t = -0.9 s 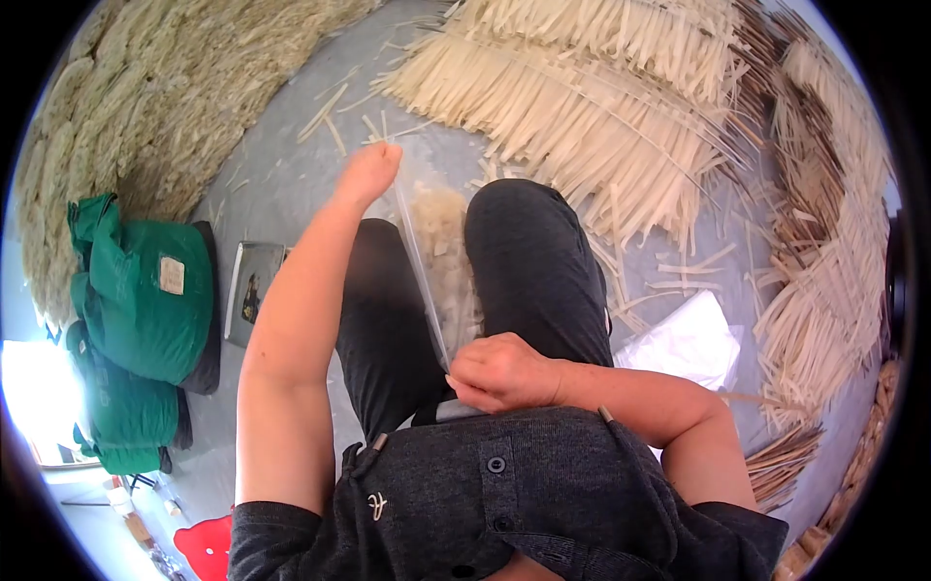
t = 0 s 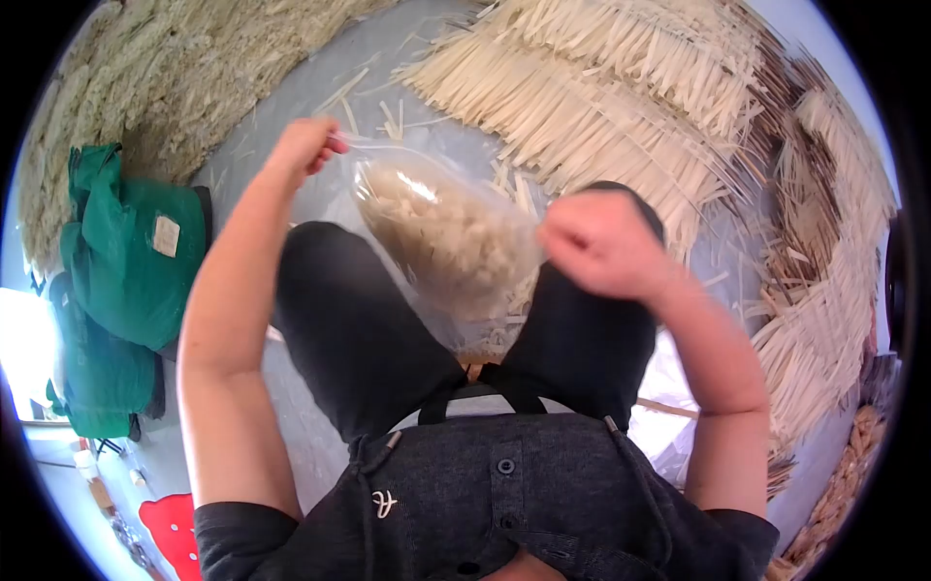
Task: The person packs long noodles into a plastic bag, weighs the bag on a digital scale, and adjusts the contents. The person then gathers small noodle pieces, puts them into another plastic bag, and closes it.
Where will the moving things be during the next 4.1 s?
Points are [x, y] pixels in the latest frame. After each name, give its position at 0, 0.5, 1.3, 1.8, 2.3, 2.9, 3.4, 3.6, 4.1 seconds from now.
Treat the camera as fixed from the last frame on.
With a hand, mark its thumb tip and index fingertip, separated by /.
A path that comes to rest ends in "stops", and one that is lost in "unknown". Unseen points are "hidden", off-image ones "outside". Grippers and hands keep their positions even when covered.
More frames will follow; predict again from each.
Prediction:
clear zip bag of noodle pieces: [444, 232] [421, 214] [420, 210] [422, 213] [431, 207] [431, 203] [409, 211] stops
left hand: [335, 122]/[341, 137] [316, 205]/[323, 223] [398, 184]/[394, 181] [399, 184]/[397, 179] [393, 183]/[389, 178] [404, 182]/[399, 179] [368, 199]/[371, 191] [333, 206]/[334, 200] [343, 202]/[344, 205]
right hand: [549, 241]/[568, 243] [527, 182]/[539, 183] [426, 184]/[428, 175] [421, 183]/[423, 177] [489, 173]/[492, 168] [484, 167]/[481, 148] [445, 191]/[449, 188] [444, 187]/[448, 186] [489, 192]/[493, 179]

